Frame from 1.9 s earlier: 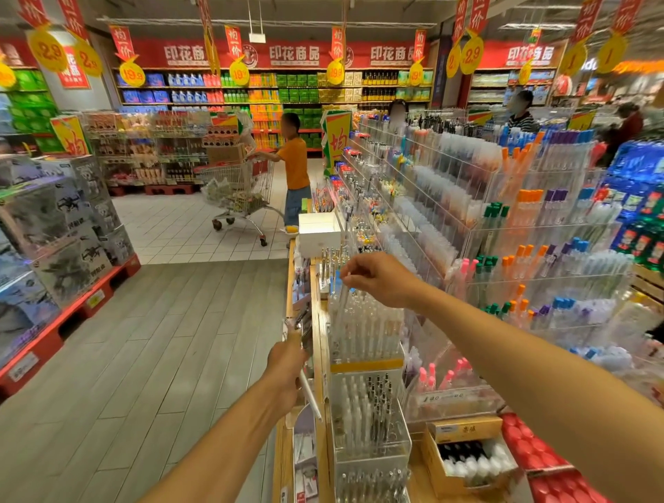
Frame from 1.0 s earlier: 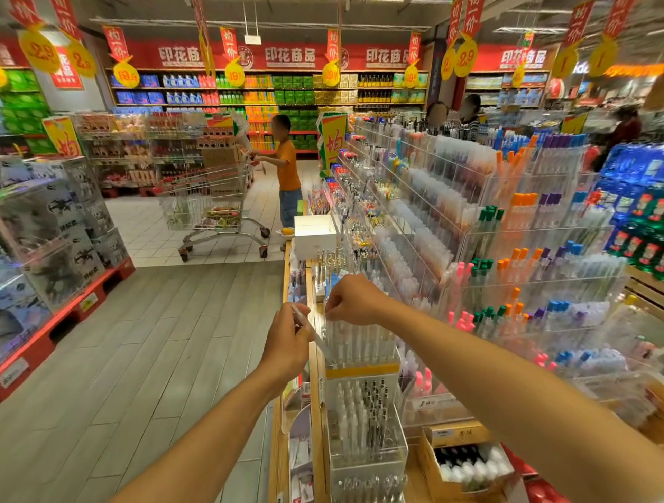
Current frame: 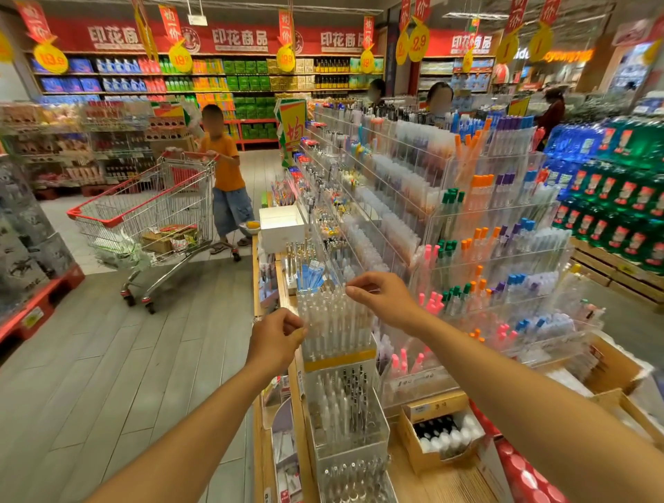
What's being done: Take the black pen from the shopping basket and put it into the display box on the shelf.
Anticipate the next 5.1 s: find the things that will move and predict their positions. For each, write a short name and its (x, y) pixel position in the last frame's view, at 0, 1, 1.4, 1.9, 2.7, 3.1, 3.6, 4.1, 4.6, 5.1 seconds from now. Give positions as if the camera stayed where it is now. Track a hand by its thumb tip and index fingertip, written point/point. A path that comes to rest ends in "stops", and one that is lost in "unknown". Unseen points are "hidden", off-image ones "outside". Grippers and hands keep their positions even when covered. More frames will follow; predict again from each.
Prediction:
left hand: (305, 327)/(303, 327) (467, 405)/(479, 420) outside outside outside outside outside outside outside outside
right hand: (346, 289)/(344, 288) (621, 433)/(569, 439) outside outside outside outside outside outside outside outside

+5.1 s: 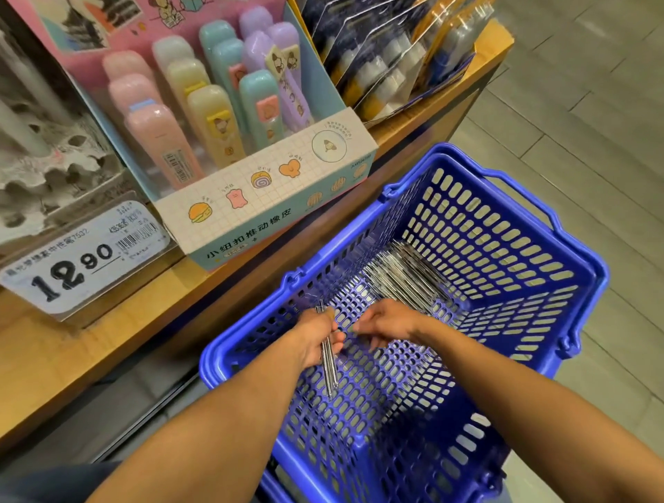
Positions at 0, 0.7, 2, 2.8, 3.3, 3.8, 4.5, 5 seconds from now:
left hand: (331, 312)/(334, 319) (331, 325)/(339, 326) (358, 319)/(349, 324) (347, 321)/(349, 324) (356, 315)/(347, 323) (336, 330)/(335, 331) (351, 311)/(341, 323) (341, 314)/(344, 320)
right hand: (353, 331)/(358, 335) (395, 331)/(398, 326) (350, 355)/(341, 353) (410, 324)/(409, 307) (359, 345)/(360, 346) (380, 317)/(381, 310) (334, 369)/(334, 373) (394, 319)/(393, 308)

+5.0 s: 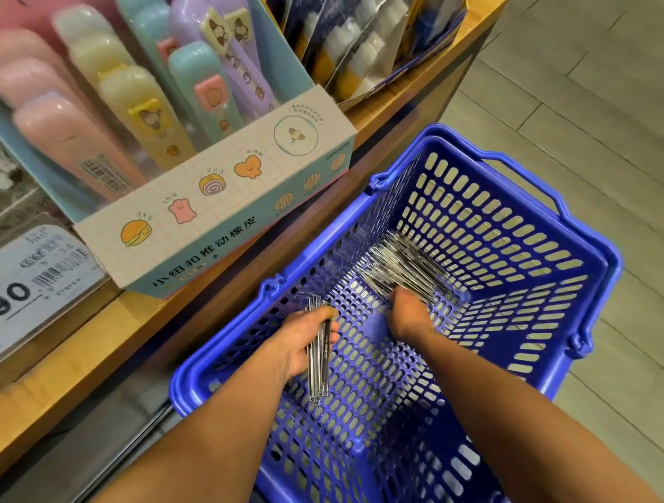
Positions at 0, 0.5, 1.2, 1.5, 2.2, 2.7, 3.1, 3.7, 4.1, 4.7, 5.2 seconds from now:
left hand: (337, 314)/(340, 320) (345, 302)/(341, 313) (340, 323)/(339, 325) (340, 322)/(340, 323) (352, 309)/(347, 318) (352, 315)/(357, 326) (350, 326)/(349, 329) (342, 323)/(345, 325) (353, 323)/(357, 331) (344, 332)/(340, 327) (347, 327)/(346, 324)
right hand: (394, 312)/(392, 301) (358, 338)/(362, 344) (398, 300)/(394, 278) (400, 318)/(393, 293) (337, 354)/(340, 357) (329, 342)/(341, 326) (318, 345)/(336, 329) (381, 334)/(385, 332) (330, 356)/(334, 353) (393, 298)/(386, 282) (403, 303)/(401, 297)

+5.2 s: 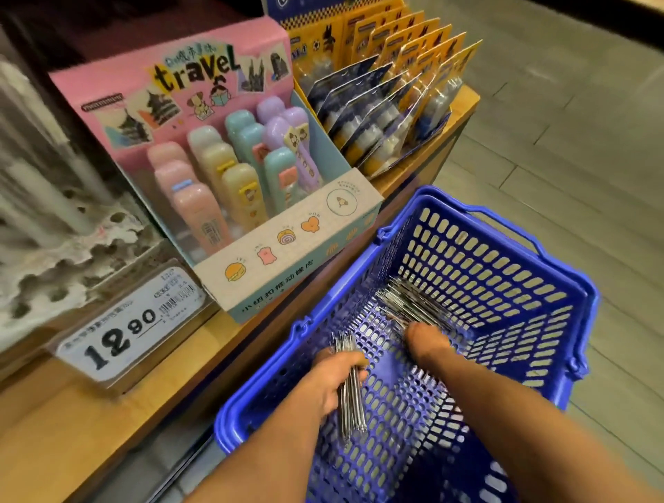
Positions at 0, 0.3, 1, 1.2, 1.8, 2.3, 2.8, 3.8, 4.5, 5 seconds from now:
bunch of black pens: (350, 386) (365, 379) hidden hidden hidden hidden hidden hidden hidden hidden
left hand: (366, 367)/(364, 365) (383, 358)/(383, 360) unknown
right hand: (414, 345)/(412, 339) (413, 340)/(420, 351) unknown

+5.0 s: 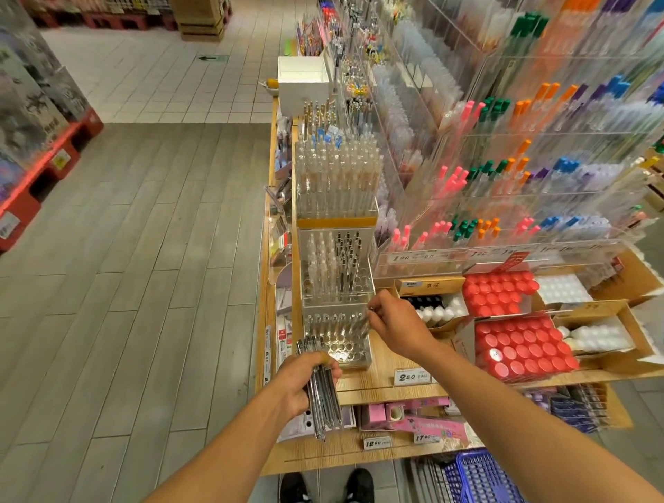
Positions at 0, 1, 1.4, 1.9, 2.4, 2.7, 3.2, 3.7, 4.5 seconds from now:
bunch of black pens: (321, 391) (331, 391) (318, 390) (313, 389) (312, 386) (326, 386) (314, 394) (320, 398) (329, 404)
black pen: hidden (345, 371) (369, 330) (356, 329) (352, 333) hidden hidden hidden hidden
black pen: hidden hidden hidden hidden hidden (339, 372) (380, 329) (368, 343) hidden
left hand: (333, 363)/(334, 362) (349, 366)/(347, 363) (330, 360)/(330, 359) (326, 359)/(329, 358) (329, 362)/(332, 361) (349, 359)/(350, 359) (326, 364)/(328, 365) (330, 368)/(331, 364) (358, 378)/(354, 381)
right hand: (368, 312)/(372, 311) (338, 339)/(340, 344) (383, 310)/(383, 310) (353, 314)/(356, 318) (354, 324)/(353, 321) (337, 331)/(338, 345) (394, 304)/(391, 310) (368, 334)/(370, 333) (357, 349)/(357, 352)

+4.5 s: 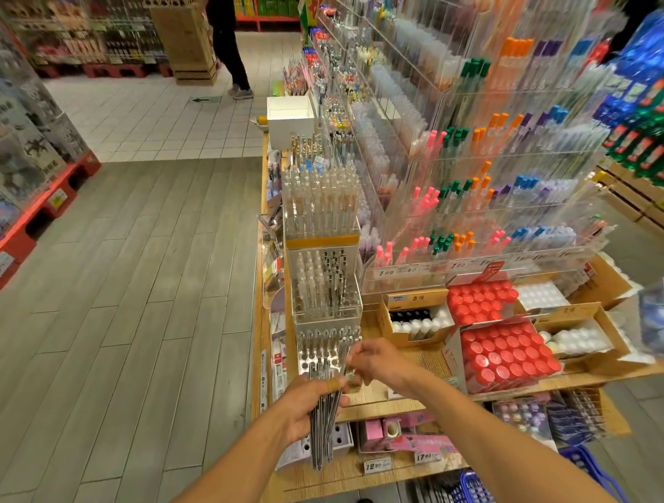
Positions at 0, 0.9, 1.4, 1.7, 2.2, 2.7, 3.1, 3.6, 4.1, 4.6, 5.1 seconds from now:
bunch of black pens: (323, 415) (303, 408) (301, 410) (304, 411) (306, 409) (320, 405) (314, 400) (301, 397) (297, 398) (298, 402) (304, 397)
black pen: (338, 392) (352, 347) (352, 353) (353, 353) (353, 353) hidden hidden hidden hidden hidden hidden
black pen: hidden hidden hidden hidden hidden (331, 390) (327, 378) (331, 356) (344, 352) (341, 352) hidden
left hand: (348, 387)/(346, 392) (319, 377)/(321, 379) (316, 378)/(320, 381) (319, 380)/(322, 383) (324, 381)/(326, 382) (338, 378)/(332, 375) (332, 367)/(340, 369) (307, 363)/(313, 366) (302, 363)/(308, 364) (312, 366)/(315, 369) (324, 366)/(322, 367)
right hand: (347, 359)/(347, 363) (346, 337)/(361, 339) (348, 351)/(353, 339) (357, 345)/(355, 342) (360, 347)/(353, 335) (326, 359)/(330, 364) (335, 351)/(321, 337) (343, 318)/(343, 324) (347, 332)/(352, 334) (344, 337)/(348, 339) (323, 344)/(326, 344)

